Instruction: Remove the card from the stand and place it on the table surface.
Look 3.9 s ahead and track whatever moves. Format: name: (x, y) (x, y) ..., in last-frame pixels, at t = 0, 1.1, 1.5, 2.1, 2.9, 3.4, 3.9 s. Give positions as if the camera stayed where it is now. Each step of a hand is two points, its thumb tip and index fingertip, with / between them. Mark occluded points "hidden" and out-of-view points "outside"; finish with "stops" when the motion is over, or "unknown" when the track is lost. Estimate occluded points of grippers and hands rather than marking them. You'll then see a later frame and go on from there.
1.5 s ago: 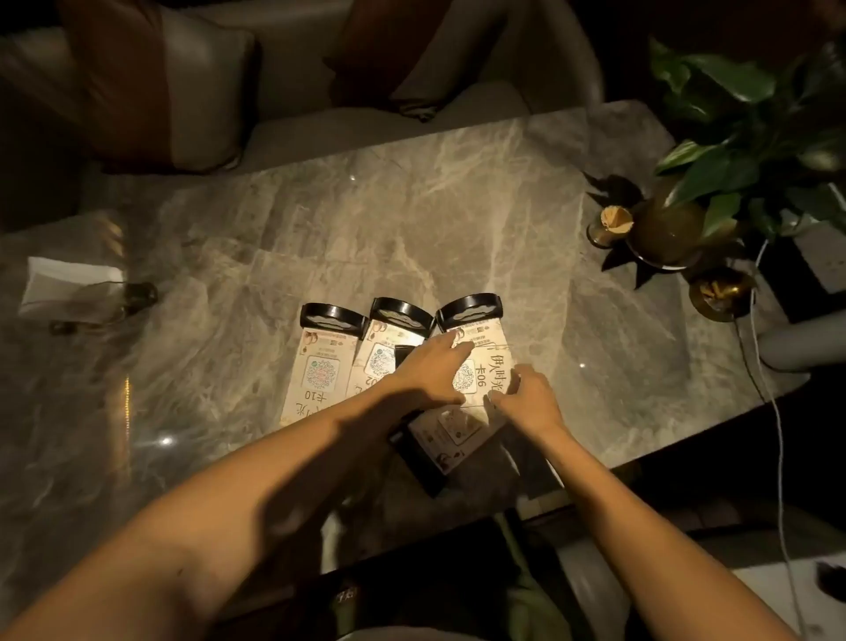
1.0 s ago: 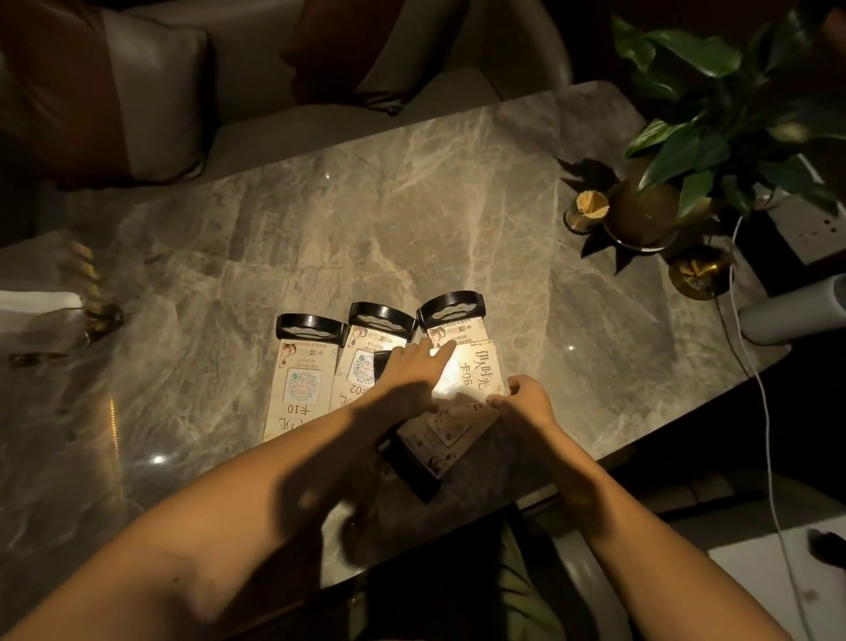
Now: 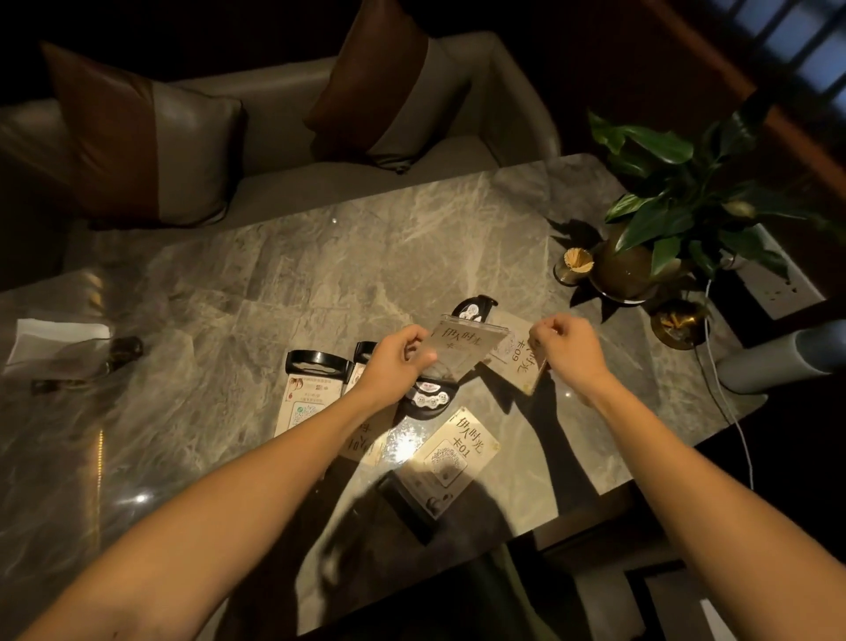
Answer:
card stand 06 with black base: (447, 363) (470, 339) (457, 338) stops
card stand 09 with black base: (508, 346) (526, 326) (517, 331) stops
card stand 01 with dark patterned base: (443, 467) (443, 467) (443, 467) (444, 461) (481, 416) (471, 410) (471, 410)
card stand 02 with black base: (360, 377) (360, 377) (360, 377) (360, 377) (360, 377) (371, 400) (364, 400)
left hand: (435, 354)/(436, 348) (445, 343)/(447, 342) (439, 367)/(430, 354) (427, 446)/(420, 439) (460, 414)/(459, 404) (374, 408)/(364, 391) (347, 420)/(336, 409)
right hand: (542, 328)/(535, 342) (521, 303)/(534, 302) (531, 372)/(541, 377) (463, 476)/(459, 479) (512, 417)/(516, 418) (420, 457)/(421, 461) (375, 438)/(379, 445)

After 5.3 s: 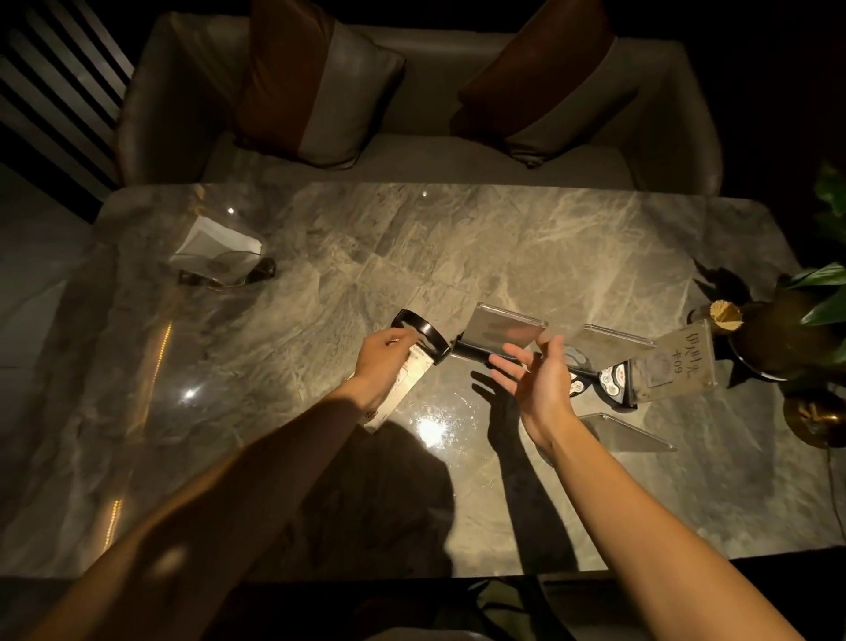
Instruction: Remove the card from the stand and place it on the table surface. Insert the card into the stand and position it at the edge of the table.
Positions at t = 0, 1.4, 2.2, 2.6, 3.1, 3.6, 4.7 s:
card stand 06 with black base: (595, 354) (595, 354) (595, 354) (598, 366) (609, 373) (622, 355) (604, 345)
card stand 09 with black base: (657, 370) (657, 370) (657, 370) (676, 374) (678, 373) (690, 364) (670, 301)
card stand 10 with black base: (400, 370) (412, 356) stops
left hand: (413, 337)/(416, 337) (376, 340)/(382, 352) (587, 295)/(583, 292) (672, 333)/(634, 325) (672, 335)/(635, 353) (615, 344)/(639, 333) (615, 323)/(615, 323)
right hand: (556, 339)/(514, 342) (448, 338)/(424, 356) (614, 291)/(601, 292) (714, 334)/(735, 327) (718, 356)/(725, 361) (743, 350)/(728, 347) (713, 265)/(696, 263)

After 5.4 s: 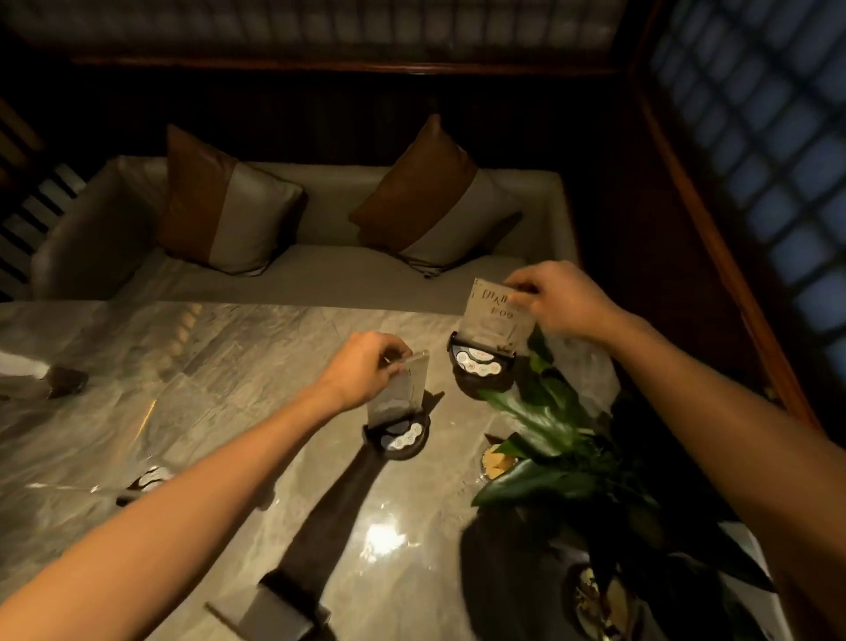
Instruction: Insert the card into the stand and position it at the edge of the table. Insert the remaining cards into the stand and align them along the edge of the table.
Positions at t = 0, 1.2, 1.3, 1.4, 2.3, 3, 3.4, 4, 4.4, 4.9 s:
card stand 06 with black base: (398, 403) (530, 309) stops
card stand 09 with black base: (490, 330) (587, 312) stops
left hand: (401, 367)/(409, 355) (538, 277)/(544, 268) (540, 277)/(546, 269) (542, 276)/(549, 269) (541, 275)/(548, 269) (543, 277)/(550, 272) (545, 277)/(552, 272) (549, 275)/(557, 269) (547, 282)/(551, 265) (512, 277)/(514, 261)
right hand: (507, 296)/(498, 286) (608, 281)/(597, 286) (607, 281)/(595, 284) (607, 280)/(595, 283) (608, 281)/(597, 283) (609, 284)/(596, 285) (612, 282)/(600, 282) (613, 283)/(600, 282) (610, 289)/(602, 285) (625, 266)/(628, 238)

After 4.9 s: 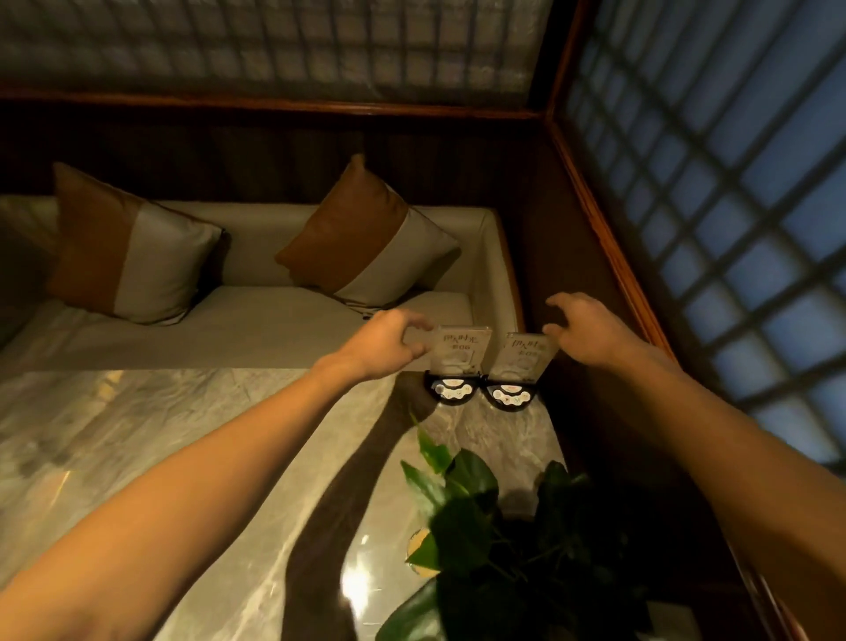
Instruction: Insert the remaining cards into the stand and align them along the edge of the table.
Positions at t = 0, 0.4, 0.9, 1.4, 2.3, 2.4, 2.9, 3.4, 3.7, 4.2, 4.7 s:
card stand 01 with dark patterned base: hidden outside outside outside outside outside (267, 584) (341, 405) (369, 371) stops
card stand 02 with black base: hidden hidden outside outside outside outside (89, 632) (256, 426) (306, 379) stops
left hand: (423, 344)/(427, 324) (293, 402)/(296, 360) outside/(16, 559) outside/(17, 619) outside outside (90, 573)/(114, 561) (235, 391)/(251, 380) (284, 351)/(296, 341) (292, 338)/(305, 331) (240, 362)/(245, 328)
right hand: (544, 326)/(547, 294) (405, 340)/(413, 292) (40, 628)/(86, 532) outside outside outside (234, 576)/(240, 551) (345, 379)/(336, 370) (380, 343)/(370, 343) (390, 345)/(381, 339) (337, 349)/(346, 315)

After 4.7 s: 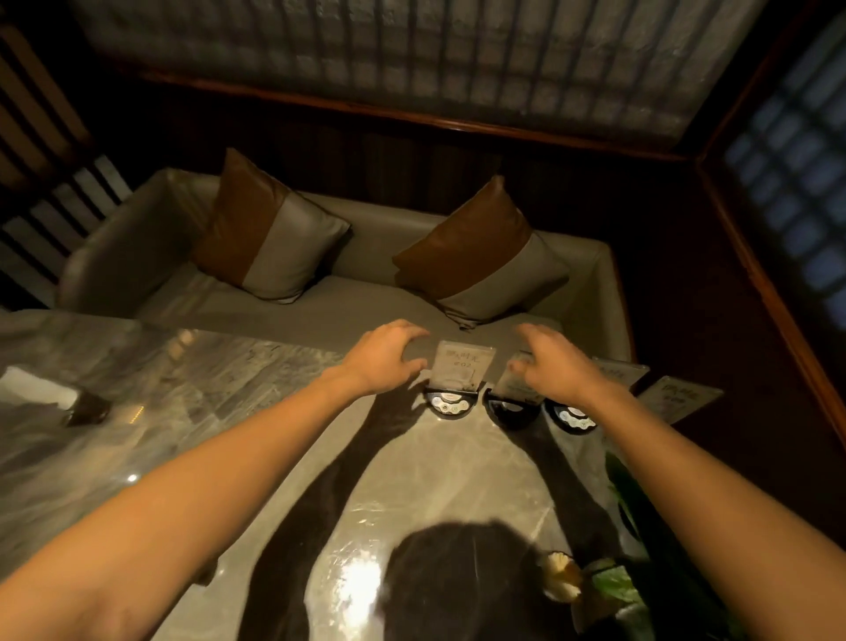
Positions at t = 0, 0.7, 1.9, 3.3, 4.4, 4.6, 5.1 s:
card stand 10 with black base: (201, 571) (201, 571) (260, 467) (374, 366) (369, 361) stops
left hand: (426, 360)/(427, 328) (99, 494)/(95, 437) (238, 494)/(233, 439) (361, 362)/(366, 351) (499, 361)/(495, 328) (565, 376)/(559, 342) (623, 378)/(625, 353)
right hand: (511, 364)/(517, 332) (165, 530)/(210, 432) (253, 454)/(253, 458) (388, 338)/(386, 339) (624, 395)/(633, 351) (697, 401)/(696, 357) (690, 405)/(681, 391)

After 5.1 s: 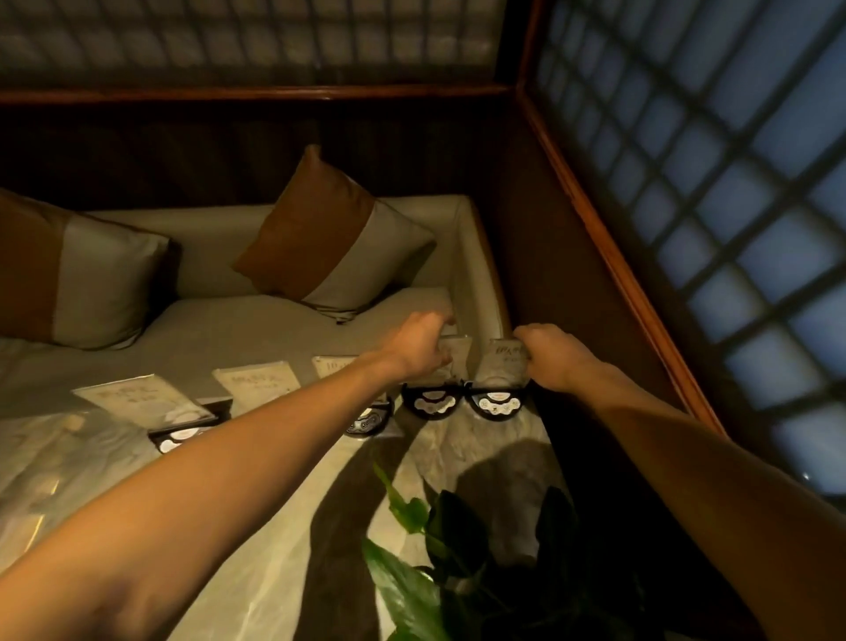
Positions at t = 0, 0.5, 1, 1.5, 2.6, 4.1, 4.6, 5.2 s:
card stand 06 with black base: (438, 375) (444, 378) (448, 379) (450, 379) (450, 377) (410, 383) stops
card stand 09 with black base: (501, 377) (502, 373) (507, 377) (508, 378) (506, 376) (515, 367) stops
left hand: (448, 356)/(450, 324) (446, 355)/(448, 352) (447, 355)/(453, 355) (447, 356)/(453, 353) (451, 363)/(456, 342) (345, 363)/(344, 363) (348, 371)/(349, 351) (240, 389)/(247, 358)
right hand: (527, 364)/(519, 350) (527, 355)/(520, 350) (534, 358)/(524, 352) (531, 355)/(525, 357) (526, 365)/(520, 338) (384, 356)/(383, 361) (387, 361)/(386, 364) (279, 382)/(270, 342)

